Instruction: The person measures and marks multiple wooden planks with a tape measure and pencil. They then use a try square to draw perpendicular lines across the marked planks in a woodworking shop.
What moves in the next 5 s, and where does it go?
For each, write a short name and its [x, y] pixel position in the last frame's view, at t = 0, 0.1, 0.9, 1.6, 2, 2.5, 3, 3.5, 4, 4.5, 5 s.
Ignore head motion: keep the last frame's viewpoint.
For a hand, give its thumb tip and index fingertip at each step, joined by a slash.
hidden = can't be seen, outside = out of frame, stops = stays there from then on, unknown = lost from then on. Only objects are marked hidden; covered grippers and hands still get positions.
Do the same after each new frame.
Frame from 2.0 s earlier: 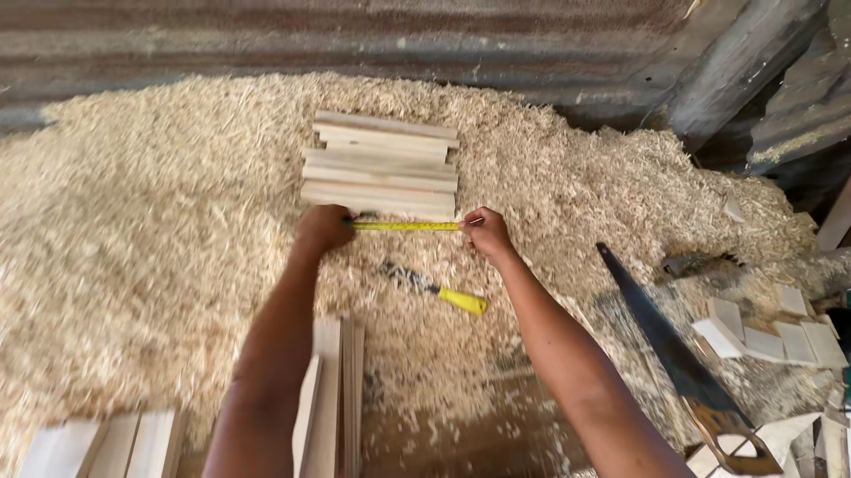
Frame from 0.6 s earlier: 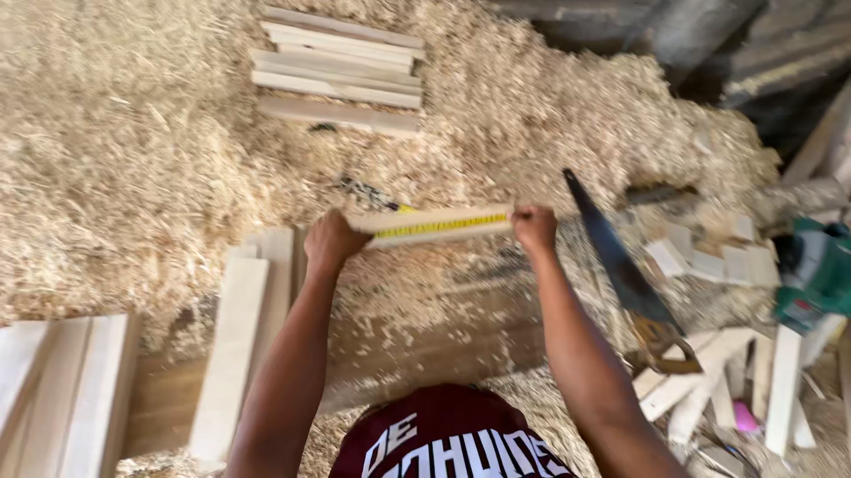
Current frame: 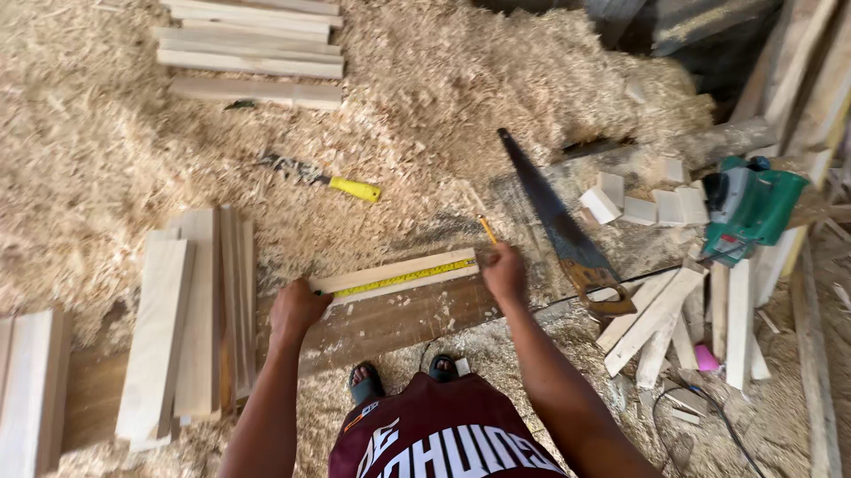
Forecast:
yellow tape measure: [392, 280] [390, 281] [382, 282] [386, 282] [387, 282] [386, 284] [390, 283] [388, 282] [399, 280] [250, 264] [166, 342]
yellow pencil: [488, 231] [491, 240] [420, 299] [402, 308] [402, 306] [402, 305] [405, 298] [480, 290] [493, 268] [338, 185] [211, 236]
pale wooden plank: [395, 276] [393, 280] [393, 280] [393, 280] [393, 280] [393, 280] [393, 280] [394, 281] [403, 272] [249, 254] [165, 331]
left hand: [333, 297]/[313, 290] [326, 297]/[310, 290] [315, 298]/[313, 290] [321, 298]/[317, 293] [322, 299]/[318, 293] [322, 300]/[318, 294] [324, 300]/[321, 294] [322, 294]/[323, 289] [327, 297]/[332, 295] [180, 344]/[185, 339] [135, 451]/[137, 446]
right hand: [486, 248]/[492, 244] [494, 257]/[505, 251] [373, 295]/[376, 291] [358, 298]/[366, 295] [361, 297]/[366, 294] [359, 297]/[365, 296] [362, 295]/[368, 295] [458, 266]/[461, 257] [468, 252]/[472, 243] [303, 180]/[304, 167] [172, 243]/[166, 229]

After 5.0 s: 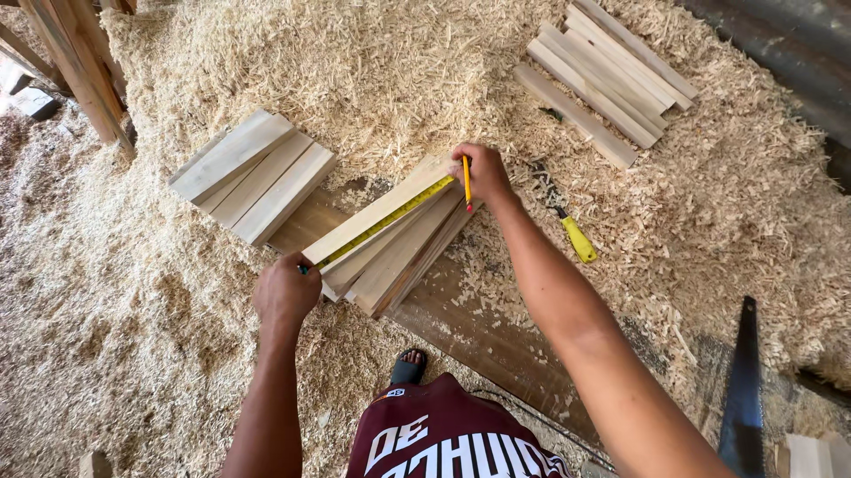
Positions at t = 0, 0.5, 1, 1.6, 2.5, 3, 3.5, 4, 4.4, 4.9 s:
yellow tape measure: [382, 224] [406, 182] [562, 121] [570, 123] [579, 154] [558, 292] [535, 335] [540, 335] [532, 331] [531, 331]
yellow pencil: [467, 182] [540, 178] [663, 181] [655, 163] [634, 189] [624, 334] [599, 374] [639, 435] [539, 377] [533, 366]
pale wooden plank: [576, 116] [576, 116] [576, 116] [572, 125] [577, 157] [564, 295] [542, 339] stops
left hand: [309, 273]/[311, 270] [314, 192]/[314, 191] [508, 85]/[511, 84] [522, 82]/[516, 78] [513, 119]/[501, 109] [494, 256]/[484, 246] [468, 298]/[460, 295] [477, 297]/[469, 286] stops
right hand: [442, 166]/[448, 154] [497, 163]/[505, 164] [636, 154]/[639, 154] [635, 164]/[637, 163] [660, 200]/[670, 195] [646, 345]/[661, 338] [620, 381]/[631, 374] [649, 385]/[649, 384] [513, 334]/[515, 333] [513, 331]/[518, 333]

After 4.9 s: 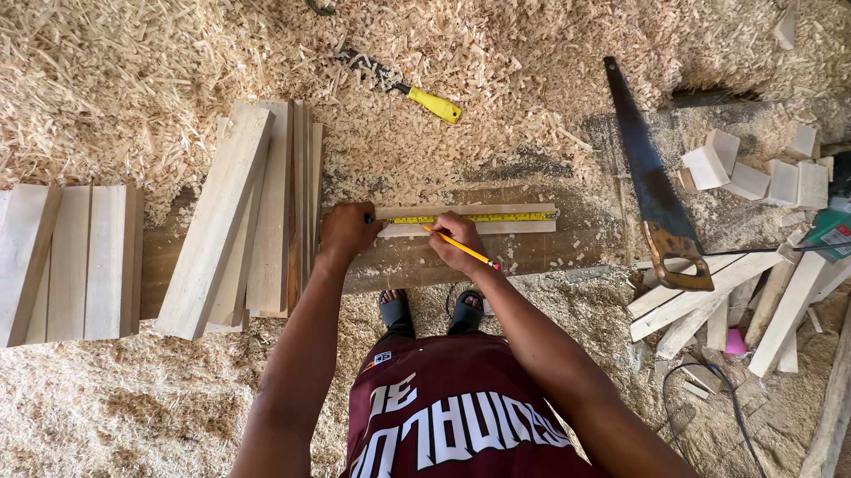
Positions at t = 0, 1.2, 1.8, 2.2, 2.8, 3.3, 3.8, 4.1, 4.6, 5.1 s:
yellow tape measure: [449, 218] [452, 218] [451, 217] [456, 215] [387, 176] [268, 211] [254, 210] [267, 216] [253, 201] [296, 29]
yellow pencil: [465, 248] [467, 242] [504, 241] [555, 228] [495, 118] [306, 106] [268, 107] [271, 105] [274, 78] outside
pale wooden plank: [461, 219] [461, 219] [461, 219] [462, 218] [389, 175] [267, 212] [260, 212] [276, 214] [259, 209] [259, 209]
left hand: [386, 226]/[373, 224] [385, 225]/[374, 221] [385, 223]/[373, 221] [388, 222]/[373, 218] [313, 232]/[301, 238] [250, 303]/[243, 325] [247, 304]/[245, 326] [267, 306]/[263, 325] [250, 300]/[246, 319] [204, 76]/[186, 81]
right hand: [431, 231]/[435, 230] [427, 228]/[434, 231] [465, 200]/[459, 201] [544, 204]/[553, 201] [468, 107]/[475, 96] [276, 101]/[277, 91] [245, 105]/[252, 103] [263, 109]/[256, 100] [255, 85]/[255, 77] outside

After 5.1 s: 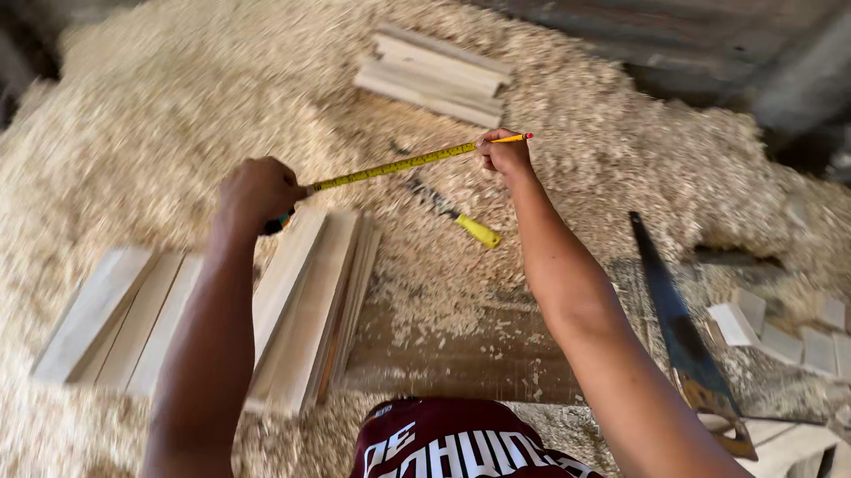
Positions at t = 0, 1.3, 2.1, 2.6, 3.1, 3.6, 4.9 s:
yellow tape measure: [386, 169] [435, 109] [490, 249] [484, 314] [486, 315] [486, 315] [479, 312]
yellow pencil: [509, 138] [516, 124] [591, 256] [595, 317] [601, 325] [590, 335] [495, 337]
pale wooden plank: [427, 101] [429, 110] [488, 257] [490, 315] stops
left hand: [310, 193]/[295, 194] [373, 97]/[357, 94] [428, 252]/[401, 251] [419, 322]/[407, 317] [419, 317]/[410, 311] stops
right hand: [467, 135]/[472, 131] [498, 118]/[502, 118] [570, 243]/[571, 239] [570, 307]/[571, 303] [578, 304]/[578, 302] [578, 306]/[581, 307] [458, 319]/[466, 322]

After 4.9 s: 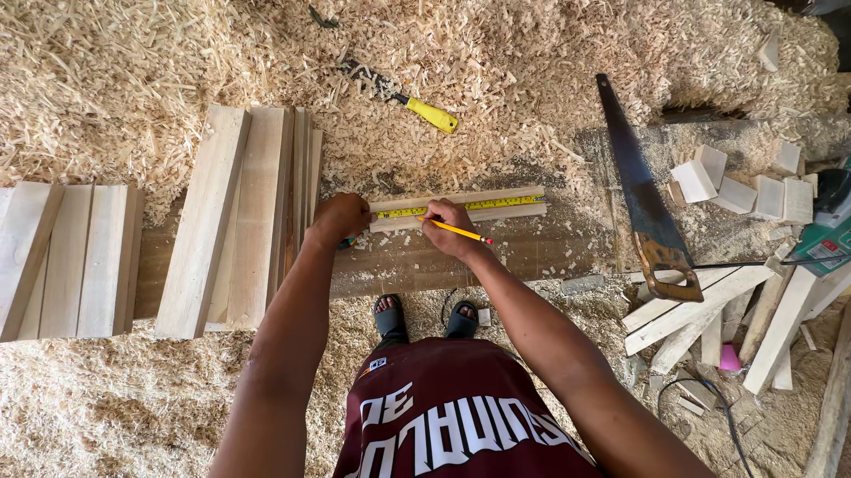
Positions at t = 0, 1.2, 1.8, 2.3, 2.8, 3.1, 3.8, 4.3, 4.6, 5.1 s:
yellow tape measure: [441, 208] [441, 207] [443, 207] [446, 204] [450, 187] [431, 120] outside outside stops
yellow pencil: [459, 230] [458, 225] [459, 222] [539, 208] [568, 187] [572, 133] outside outside outside outside
left hand: [379, 218]/[372, 219] [379, 219]/[370, 220] [378, 218]/[371, 219] [380, 219]/[368, 218] [381, 198]/[373, 190] [356, 124]/[341, 120] outside outside outside outside
right hand: [418, 218]/[428, 219] [419, 215]/[428, 219] [416, 215]/[426, 219] [537, 184]/[540, 188] [543, 161]/[546, 166] [530, 107]/[532, 102] outside outside stops

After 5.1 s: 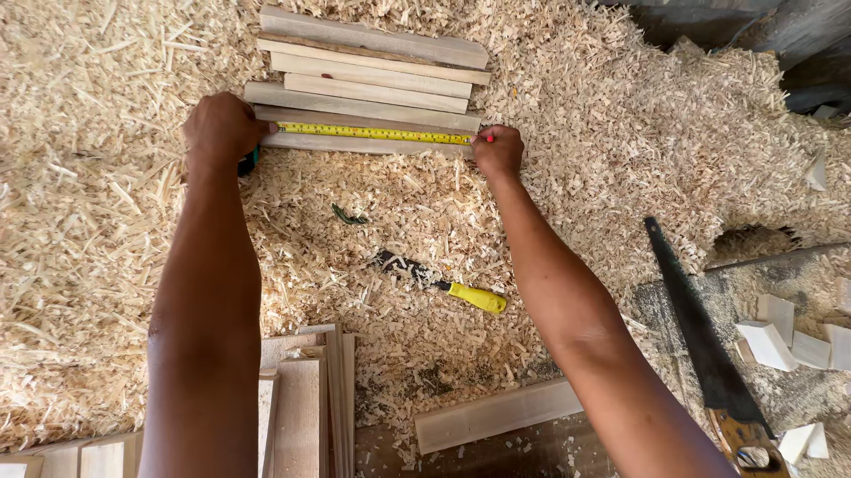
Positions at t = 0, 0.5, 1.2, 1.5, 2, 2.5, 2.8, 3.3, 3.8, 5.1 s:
yellow tape measure: [370, 133] [381, 164] [488, 318] [489, 351] [493, 370] [493, 371] [498, 377] [486, 372] stops
yellow pencil: [488, 137] [507, 152] [615, 303] [598, 339] [605, 353] [615, 360] [630, 367] [522, 412] [514, 419] [532, 412]
pale wooden plank: [367, 134] [382, 173] [498, 337] [498, 369] [499, 386] [501, 387] [506, 394] stops
left hand: [287, 131]/[263, 126] [280, 173]/[246, 172] [401, 328]/[368, 318] [399, 367]/[379, 364] [411, 389]/[391, 389] [412, 390]/[394, 394] stops
right hand: [469, 132]/[473, 132] [500, 154]/[502, 155] [590, 302]/[599, 304] [582, 333]/[590, 332] [580, 345]/[588, 342] [589, 345]/[591, 341] [609, 333]/[606, 324] [465, 408]/[468, 406] [463, 408]/[470, 409] [471, 397]/[474, 400]

